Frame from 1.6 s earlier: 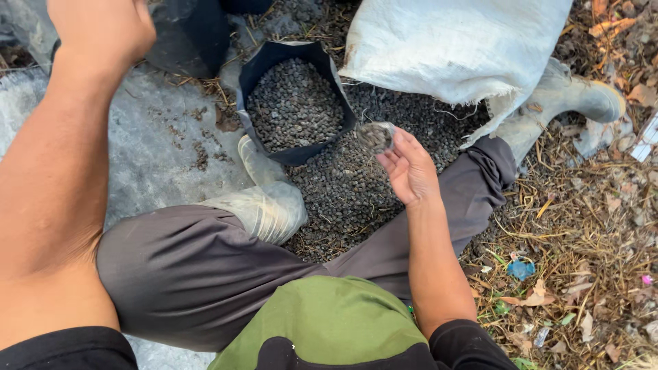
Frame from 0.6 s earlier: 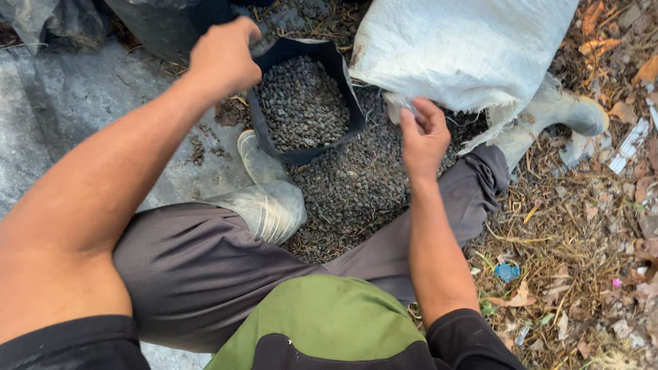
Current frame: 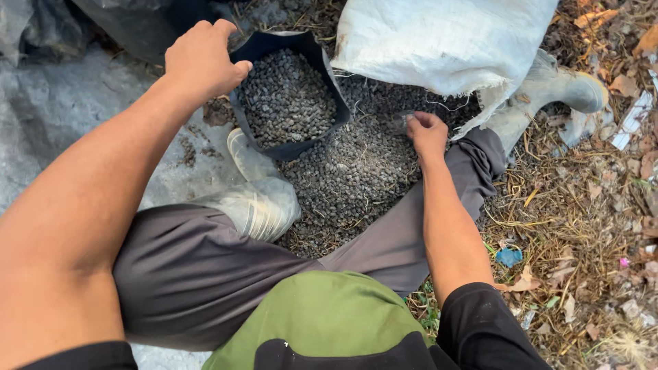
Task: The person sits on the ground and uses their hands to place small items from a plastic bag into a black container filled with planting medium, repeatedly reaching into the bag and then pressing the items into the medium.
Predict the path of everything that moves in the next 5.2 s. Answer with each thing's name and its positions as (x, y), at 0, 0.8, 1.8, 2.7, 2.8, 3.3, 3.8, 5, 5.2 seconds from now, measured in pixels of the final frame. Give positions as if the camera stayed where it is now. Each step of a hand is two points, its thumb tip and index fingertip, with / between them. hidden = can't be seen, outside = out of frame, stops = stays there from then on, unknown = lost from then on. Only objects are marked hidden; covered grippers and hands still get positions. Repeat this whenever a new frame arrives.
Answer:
small clear plastic cup: (404, 122) (356, 130) (351, 113) (312, 92) (309, 89) (268, 60) (362, 90) (415, 131) (417, 128)
left hand: (248, 64)/(229, 24) (246, 83)/(233, 46) (266, 83)/(264, 45) (224, 18)/(229, 24) outside/(205, 5) (199, 40)/(182, 32) (249, 86)/(226, 47) outside (217, 4)/(208, 11)
right hand: (410, 118)/(416, 116) (357, 127)/(356, 124) (375, 111)/(361, 99) (337, 92)/(331, 83) (329, 87)/(329, 78) (273, 67)/(282, 47) (365, 99)/(377, 81) (420, 133)/(428, 126) (422, 125)/(430, 120)

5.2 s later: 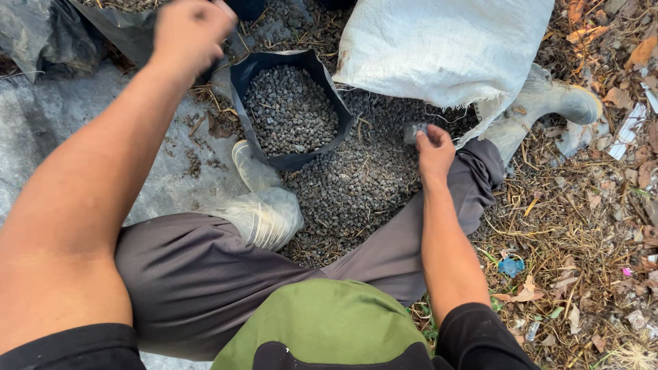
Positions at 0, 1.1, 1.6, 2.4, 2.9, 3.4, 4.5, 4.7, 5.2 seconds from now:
small clear plastic cup: (414, 134) (365, 133) (361, 137) (342, 139) (284, 108) (262, 116) (397, 131) (383, 131) (359, 141)
left hand: (222, 12)/(213, 18) (249, 80)/(236, 59) (247, 84)/(233, 60) (268, 74)/(260, 40) (227, 85)/(223, 32) (227, 93)/(232, 38) (239, 101)/(241, 60) stops
right hand: (420, 131)/(427, 126) (371, 127)/(369, 123) (376, 134)/(365, 129) (364, 135)/(350, 127) (296, 105)/(300, 95) (265, 129)/(264, 110) (406, 127)/(409, 123) (391, 126)/(392, 122) (361, 137)/(360, 133)

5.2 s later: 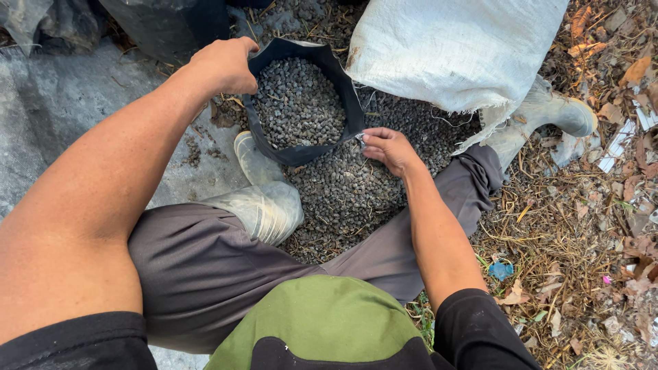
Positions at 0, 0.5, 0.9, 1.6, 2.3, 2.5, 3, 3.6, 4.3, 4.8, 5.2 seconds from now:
small clear plastic cup: (363, 141) (367, 149) (367, 134) (335, 84) (405, 138) (403, 140) (416, 145) (433, 147) (374, 149) (368, 147) (373, 142)
left hand: (247, 90)/(253, 48) (248, 89)/(254, 47) (246, 90)/(253, 48) (246, 90)/(252, 49) (278, 108)/(281, 102) (280, 105)/(286, 95) (280, 88)/(280, 85) (231, 21)/(213, 29) (251, 74)/(248, 47) (249, 76)/(247, 46) (248, 81)/(247, 48)
right hand: (366, 137)/(364, 134) (388, 144)/(378, 137) (388, 135)/(374, 125) (336, 98)/(340, 81) (412, 145)/(420, 137) (411, 145)/(418, 138) (424, 145)/(429, 141) (440, 146)/(447, 144) (380, 144)/(378, 140) (388, 143)/(376, 136) (393, 141)/(380, 132)

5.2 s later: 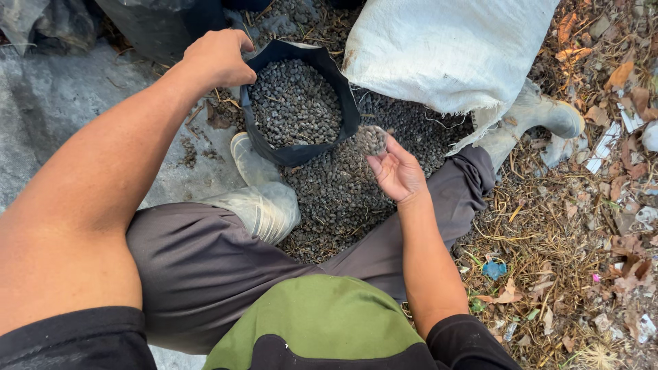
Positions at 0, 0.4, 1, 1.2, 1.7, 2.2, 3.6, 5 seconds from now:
small clear plastic cup: (371, 141) (359, 113) (358, 108) (396, 113) (421, 140) (387, 145) (369, 136) (360, 104)
left hand: (248, 79)/(246, 47) (245, 82)/(250, 50) (244, 81)/(250, 48) (244, 82)/(250, 49) (247, 83)/(254, 51) (247, 84)/(254, 53) (248, 86)/(254, 54) (257, 70)/(248, 42)
right hand: (391, 140)/(378, 132) (376, 116)/(378, 108) (360, 124)/(369, 113) (403, 121)/(411, 112) (428, 138)/(434, 136) (392, 141)/(393, 138) (390, 133)/(383, 127) (367, 119)/(374, 111)

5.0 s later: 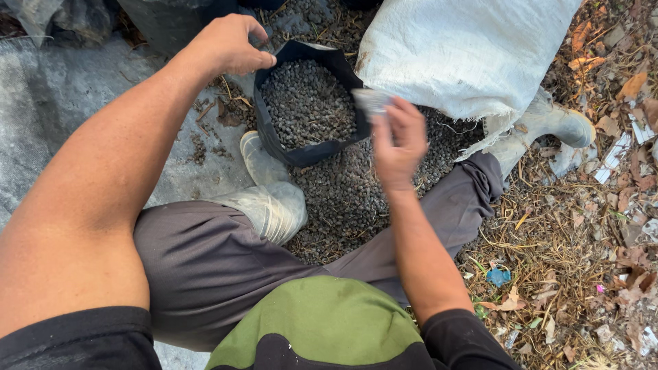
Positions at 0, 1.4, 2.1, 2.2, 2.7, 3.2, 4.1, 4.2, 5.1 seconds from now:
small clear plastic cup: (371, 104) (368, 150) (377, 153) (380, 152) (369, 107) (346, 70) (403, 140) (399, 141) (363, 152)
left hand: (267, 66)/(259, 38) (272, 81)/(262, 56) (272, 82)/(262, 57) (272, 84)/(262, 57) (261, 83)/(265, 56) (268, 76)/(265, 52) (265, 72)/(261, 59) (266, 75)/(261, 59) (267, 77)/(262, 65)
right hand: (377, 119)/(385, 111) (376, 145)/(376, 142) (394, 153)/(385, 147) (397, 150)/(390, 145) (389, 109)/(391, 103) (348, 79)/(356, 67) (412, 138)/(418, 136) (408, 138)/(412, 137) (371, 148)/(370, 145)

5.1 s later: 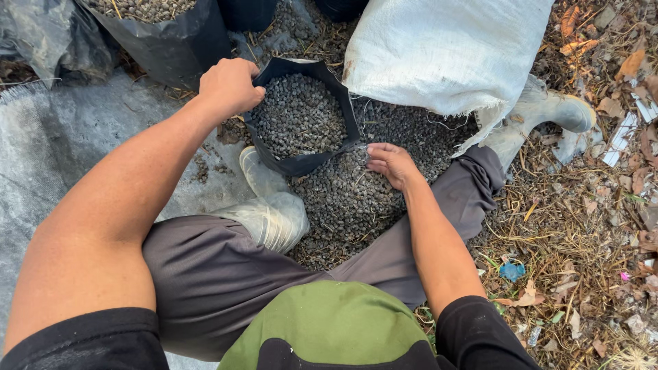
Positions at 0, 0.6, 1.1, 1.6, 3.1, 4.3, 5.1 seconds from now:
small clear plastic cup: (364, 154) (370, 151) (359, 109) (340, 85) (391, 136) (367, 159) (352, 149)
left hand: (260, 92)/(256, 80) (257, 94)/(253, 76) (256, 90)/(251, 83) (255, 90)/(251, 82) (263, 88)/(253, 84) (263, 92)/(253, 79) (337, 155)/(336, 148)
right hand: (371, 150)/(370, 147) (388, 149)/(377, 141) (378, 114)/(380, 104) (340, 96)/(353, 80) (398, 134)/(401, 129) (385, 156)/(374, 147) (368, 151)/(363, 142)

